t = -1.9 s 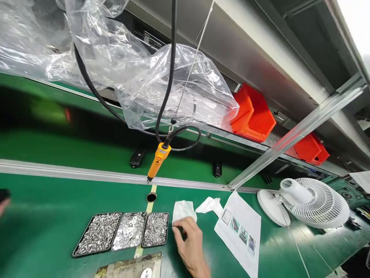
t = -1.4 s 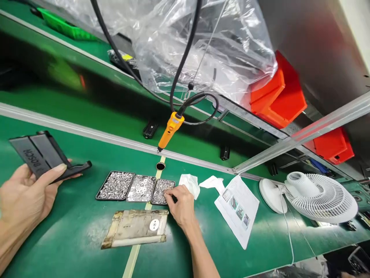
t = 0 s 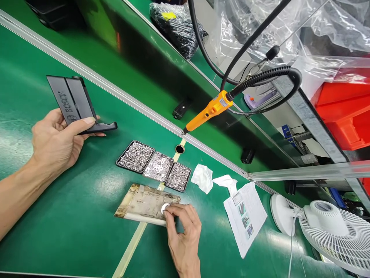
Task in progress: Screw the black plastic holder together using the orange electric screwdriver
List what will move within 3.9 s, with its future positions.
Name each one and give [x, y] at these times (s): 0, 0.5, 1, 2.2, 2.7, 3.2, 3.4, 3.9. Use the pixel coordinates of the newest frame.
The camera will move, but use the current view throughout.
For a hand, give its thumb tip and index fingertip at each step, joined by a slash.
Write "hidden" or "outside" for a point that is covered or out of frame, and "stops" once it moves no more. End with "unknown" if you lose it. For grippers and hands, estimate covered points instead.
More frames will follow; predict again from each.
black plastic holder: [76, 106] [77, 104] [76, 104] [82, 105] [151, 175] [187, 203] [184, 201] [182, 198]
left hand: [96, 121]/[87, 109] [97, 121]/[87, 108] [96, 120]/[87, 110] [87, 116]/[94, 111] [147, 187]/[146, 164] [152, 197]/[159, 175] [156, 189]/[159, 174] [160, 199]/[164, 171]

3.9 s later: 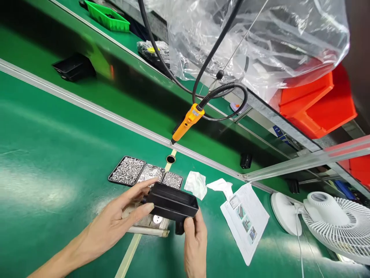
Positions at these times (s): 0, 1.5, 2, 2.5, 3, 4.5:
black plastic holder: [172, 204] [159, 213] [158, 220] [161, 219] [162, 219] [157, 219]
left hand: [149, 205]/[153, 180] [144, 225]/[152, 199] [147, 179]/[147, 179] [149, 208]/[147, 213] [135, 234]/[153, 219] [126, 170]/[130, 169]
right hand: [186, 218]/[186, 203] [169, 236]/[172, 209] [186, 226]/[187, 205] [187, 222]/[187, 205] [188, 222]/[186, 206] [189, 217]/[187, 205]

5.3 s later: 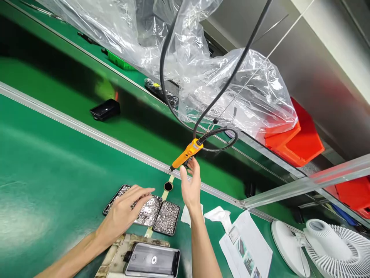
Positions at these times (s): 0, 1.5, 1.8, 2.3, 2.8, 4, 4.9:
black plastic holder: [153, 261] [153, 261] [153, 261] [153, 261] [153, 261] [152, 253] [151, 254]
orange electric screwdriver: [187, 154] [201, 194] [197, 192] [196, 191] [197, 190] [192, 171] [192, 172]
left hand: [149, 198]/[154, 193] [155, 210]/[160, 206] [152, 209]/[158, 207] [153, 213]/[161, 209] [150, 214]/[159, 203] [145, 261]/[153, 238] [146, 256]/[153, 238]
right hand: [185, 167]/[191, 159] [189, 183]/[184, 189] [184, 182]/[179, 189] [182, 181]/[180, 188] [187, 178]/[187, 181] [184, 161]/[186, 166] [184, 163]/[186, 168]

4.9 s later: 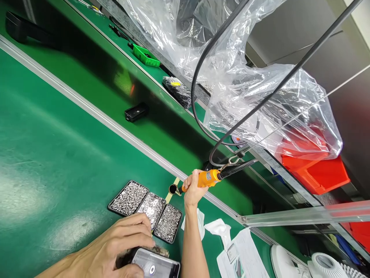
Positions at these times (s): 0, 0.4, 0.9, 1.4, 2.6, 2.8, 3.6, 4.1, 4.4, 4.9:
black plastic holder: [152, 266] [151, 270] [146, 271] [143, 271] [167, 273] [173, 220] [186, 212] [188, 213] [184, 211] [185, 207]
orange electric screwdriver: [201, 180] [229, 210] [204, 276] [180, 268] [218, 163] stops
white wiping cloth: [200, 222] [200, 222] [200, 222] [200, 222] [200, 222] [198, 231] [220, 251] [224, 246] [259, 264] [219, 254]
left hand: [146, 268]/[156, 247] outside/[157, 249] outside/[158, 252] outside/[157, 255] [165, 273]/[176, 242] [176, 201]/[175, 205] [185, 196]/[185, 199] [184, 195]/[183, 199] [185, 191]/[185, 195] [182, 194]/[184, 196]
right hand: [196, 170]/[196, 174] [220, 192]/[214, 198] [204, 254]/[195, 258] [193, 264]/[184, 264] [202, 211]/[202, 199] [200, 223]/[195, 218] [192, 224]/[186, 225] [193, 225]/[187, 228] [223, 221]/[217, 203] [195, 224]/[189, 216]

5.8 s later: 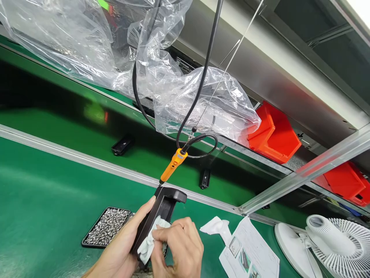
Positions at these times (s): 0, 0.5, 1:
white wiping cloth: [152, 239] [162, 230] [154, 237]
right hand: [167, 230]/[156, 239] [174, 229]/[167, 214] [171, 235]/[156, 230]

